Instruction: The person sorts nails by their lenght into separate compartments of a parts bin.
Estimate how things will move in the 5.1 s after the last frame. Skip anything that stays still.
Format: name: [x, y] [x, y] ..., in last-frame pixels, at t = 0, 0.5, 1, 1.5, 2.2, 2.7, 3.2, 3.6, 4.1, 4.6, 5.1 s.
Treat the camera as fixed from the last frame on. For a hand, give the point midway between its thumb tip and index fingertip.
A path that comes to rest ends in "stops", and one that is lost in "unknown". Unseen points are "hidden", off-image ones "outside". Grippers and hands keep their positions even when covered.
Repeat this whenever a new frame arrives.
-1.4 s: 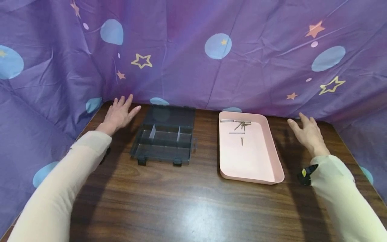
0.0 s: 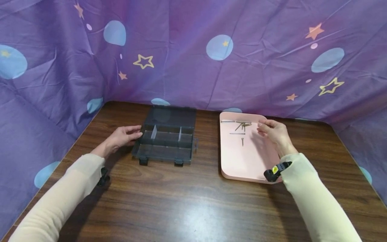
long silver nail: [237, 134] [237, 134] [237, 134] [237, 134] [237, 135] [237, 134] [237, 134] [239, 133] [240, 134] [235, 121] [218, 119]
right hand: [261, 123] [254, 129] [250, 131] [249, 133] [248, 135] [248, 136] [248, 136] [250, 135] [252, 134] [246, 126] [231, 123]

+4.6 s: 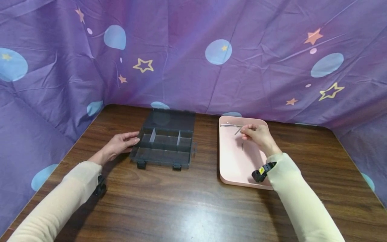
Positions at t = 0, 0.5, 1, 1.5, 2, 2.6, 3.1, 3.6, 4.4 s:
long silver nail: [234, 125] [217, 123] [198, 124] [181, 131] [173, 135] [165, 138] [165, 141] hidden hidden
right hand: [246, 130] [231, 127] [212, 128] [195, 133] [186, 137] [178, 139] [178, 137] [179, 136] [211, 116]

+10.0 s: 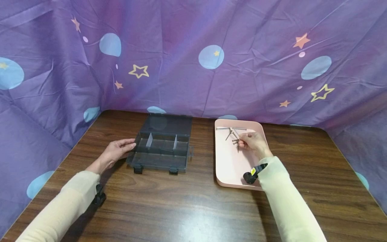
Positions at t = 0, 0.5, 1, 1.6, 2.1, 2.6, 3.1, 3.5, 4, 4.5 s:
long silver nail: [236, 134] [231, 129] [214, 123] [182, 129] [168, 136] [162, 141] [167, 145] [170, 146] stops
right hand: [243, 137] [239, 134] [223, 128] [191, 133] [179, 139] [174, 142] [174, 142] [176, 140] [194, 121] [225, 117]

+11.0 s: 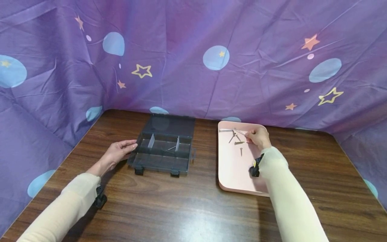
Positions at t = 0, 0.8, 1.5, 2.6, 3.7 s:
long silver nail: [240, 132] [241, 131] [239, 128] [199, 122] [168, 138]
right hand: [251, 136] [251, 135] [249, 132] [212, 127] [182, 141]

